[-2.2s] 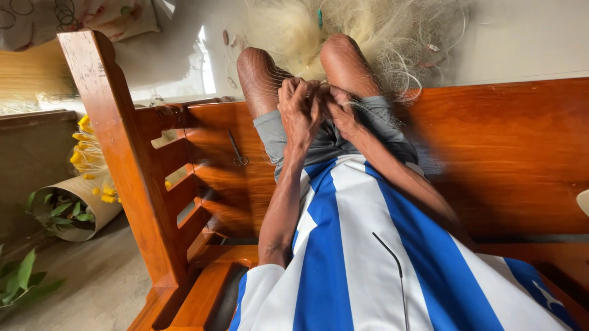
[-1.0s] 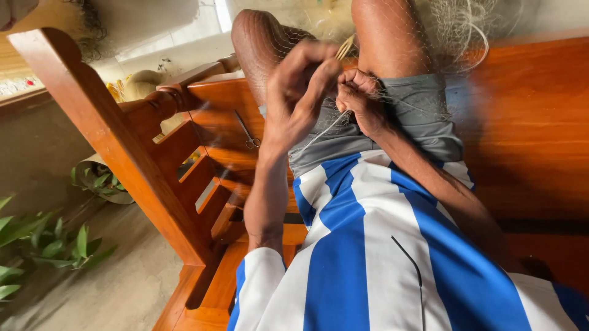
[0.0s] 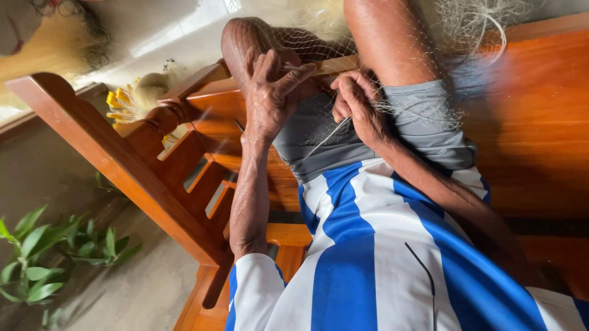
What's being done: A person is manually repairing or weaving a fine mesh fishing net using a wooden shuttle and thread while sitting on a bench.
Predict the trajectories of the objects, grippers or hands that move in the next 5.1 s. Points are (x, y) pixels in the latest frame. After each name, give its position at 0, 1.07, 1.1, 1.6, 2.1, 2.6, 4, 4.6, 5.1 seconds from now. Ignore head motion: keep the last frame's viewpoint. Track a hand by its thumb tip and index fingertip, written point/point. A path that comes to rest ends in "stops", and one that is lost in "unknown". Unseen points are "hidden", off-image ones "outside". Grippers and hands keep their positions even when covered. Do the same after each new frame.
wooden netting shuttle: (299, 68) (350, 101) (353, 115) (310, 113) (310, 91) (316, 81) (387, 157) (317, 70) (268, 31)
fine mesh fishing net: (337, 53) (323, 56) (322, 57) (338, 54) (338, 59) (340, 57) (335, 57) stops
left hand: (306, 73)/(315, 61) (347, 111)/(347, 91) (346, 124)/(350, 103) (322, 124)/(318, 112) (310, 101)/(309, 96) (315, 90)/(326, 84) (387, 163)/(393, 160) (313, 76)/(318, 62) (318, 64)/(316, 58)
right hand: (343, 81)/(335, 90) (348, 81)/(345, 84) (351, 80)/(346, 84) (334, 89)/(333, 86) (330, 90)/(329, 91) (335, 86)/(334, 88) (347, 82)/(334, 91) (338, 86)/(338, 87) (339, 87)/(338, 89)

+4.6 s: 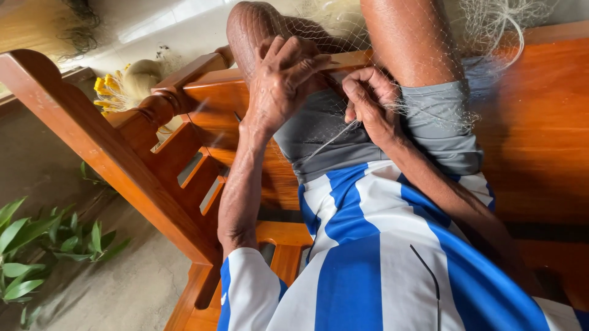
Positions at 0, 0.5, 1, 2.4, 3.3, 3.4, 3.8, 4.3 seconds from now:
wooden netting shuttle: (328, 64) (279, 19) (293, 20) (341, 92) (329, 80) (337, 81) (337, 83) (360, 55)
fine mesh fishing net: (348, 44) (331, 51) (329, 56) (345, 54) (349, 53) (349, 52) (349, 55) (380, 59)
left hand: (322, 71)/(330, 56) (330, 58)/(329, 51) (335, 66)/(334, 70) (328, 149)/(338, 138) (322, 89)/(330, 75) (321, 92)/(331, 80) (323, 93)/(335, 83) (356, 63)/(355, 62)
right hand: (349, 83)/(347, 84) (349, 84)/(347, 86) (352, 81)/(349, 84) (351, 81)/(348, 90) (348, 83)/(342, 88) (348, 83)/(343, 88) (348, 83)/(343, 90) (343, 82)/(351, 106)

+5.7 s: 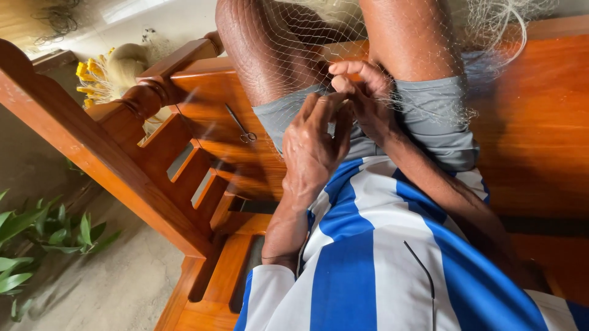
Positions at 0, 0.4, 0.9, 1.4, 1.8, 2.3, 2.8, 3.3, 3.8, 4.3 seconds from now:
wooden netting shuttle: hidden (339, 99) (319, 94) (344, 59) (366, 26) outside (448, 6) (435, 22) (433, 6) outside
small metal scissors: (241, 127) (241, 127) (241, 127) (241, 127) (241, 127) (231, 121) (213, 118) (403, 71) (398, 67) (366, 71)
fine mesh fishing net: (339, 46) (340, 49) (337, 45) (334, 20) stops
left hand: (347, 112)/(345, 97) (351, 99)/(352, 102) (334, 91)/(335, 98) (357, 129)/(357, 110) (332, 105)/(327, 80) (230, 135)/(222, 130) (218, 126)/(209, 118) (372, 107)/(371, 97) (354, 114)/(363, 108) (355, 124)/(356, 95)
right hand: (339, 81)/(334, 75) (339, 78)/(338, 88) (339, 72)/(334, 80) (360, 177)/(357, 168) (332, 98)/(328, 40) (385, 7)/(382, 8) (436, 19)/(408, 17) (404, 50)/(399, 40) (404, 41)/(394, 45) outside

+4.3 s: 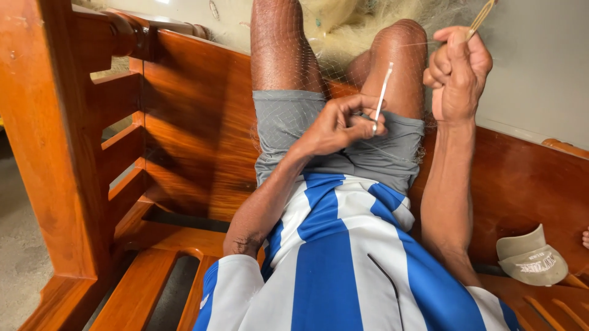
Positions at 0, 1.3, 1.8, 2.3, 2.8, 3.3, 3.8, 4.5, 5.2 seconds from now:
wooden netting shuttle: (479, 20) (478, 33) (493, 73) (439, 139) (403, 140) (369, 141) (364, 159) (356, 187) (371, 176)
small metal scissors: (381, 99) (367, 77) (220, 78) (218, 106) (217, 110) stops
fine mesh fishing net: (336, 57) (336, 57) (336, 57) (336, 57) (336, 57) (336, 57) (334, 66) (335, 67) (352, 63)
left hand: (379, 131)/(384, 109) (364, 102)/(372, 85) (252, 95)/(239, 83) (240, 116)/(224, 114) (400, 137)/(414, 147) (371, 156)/(402, 115) (376, 195)/(380, 181) (348, 192)/(391, 165) (369, 180)/(394, 146)
right hand: (457, 35)/(438, 44) (463, 42)/(448, 55) (476, 89)/(466, 83) (430, 154)/(409, 150) (383, 175)/(384, 164) (422, 134)/(431, 110) (401, 149)/(404, 135) (397, 114)/(385, 107) (441, 118)/(436, 121)

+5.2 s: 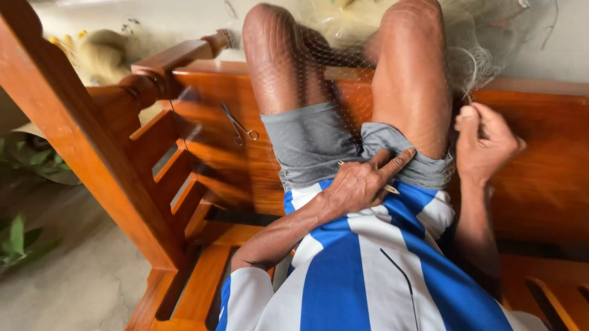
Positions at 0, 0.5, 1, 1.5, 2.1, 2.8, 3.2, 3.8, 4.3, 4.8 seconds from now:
wooden netting shuttle: (385, 186) (379, 187) (387, 150) (396, 111) (338, 122) (317, 214) (330, 166) (319, 199) hidden hidden
fine mesh fishing net: (354, 64) (368, 67) (371, 83) (372, 87) (372, 87) (373, 101) (375, 110) (385, 116) (375, 124) (377, 127)
left hand: (384, 189)/(409, 153) (398, 185)/(415, 164) (368, 159)/(370, 120) (232, 143)/(220, 139) (313, 102)/(328, 96) (311, 199)/(320, 212) (342, 172)/(353, 179) (319, 167)/(338, 173) (368, 195)/(371, 180) (372, 198)/(375, 190)
right hand: (470, 110)/(467, 113) (415, 103)/(394, 87) (355, 162)/(339, 142) (382, 127)/(366, 115) (361, 134)/(351, 145) (369, 164)/(369, 157) (373, 158)/(376, 149) (350, 191)/(346, 196) (373, 186)/(376, 188) (389, 178)/(393, 180)

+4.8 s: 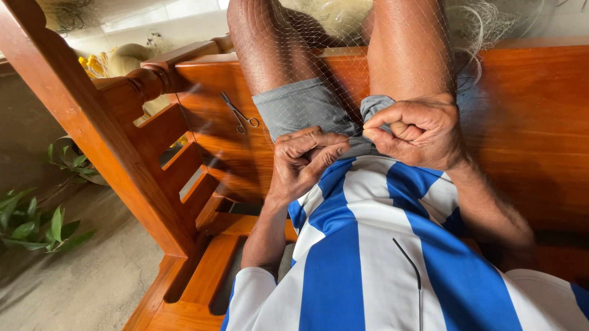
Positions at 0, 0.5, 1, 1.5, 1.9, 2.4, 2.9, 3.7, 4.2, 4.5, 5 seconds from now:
wooden netting shuttle: hidden hidden (357, 196) (260, 120) (270, 75) (312, 51) (318, 46) (329, 34) (325, 71) (323, 91) (320, 120)
fine mesh fishing net: (342, 64) (339, 67) (333, 71) (341, 56) (338, 34) (348, 24) (347, 28) (355, 22) (354, 15) (346, 28) (342, 33)
left hand: (348, 147)/(350, 138) (326, 141)/(339, 115) (345, 205)/(353, 196) (243, 115)/(249, 102) (267, 81)/(274, 65) (306, 60)/(308, 50) (311, 54)/(312, 50) (318, 43)/(322, 32) (371, 82)/(363, 69) (356, 141)/(359, 139) (322, 108)/(324, 107)
right hand: (368, 128)/(371, 127) (388, 133)/(387, 130) (415, 176)/(415, 179) (396, 126)/(394, 136) (335, 73)/(332, 80) (340, 84)/(337, 90) (338, 87)/(335, 90) (338, 85)/(335, 89) (352, 98)/(352, 94) (324, 79)/(322, 82) (335, 86)/(332, 88)

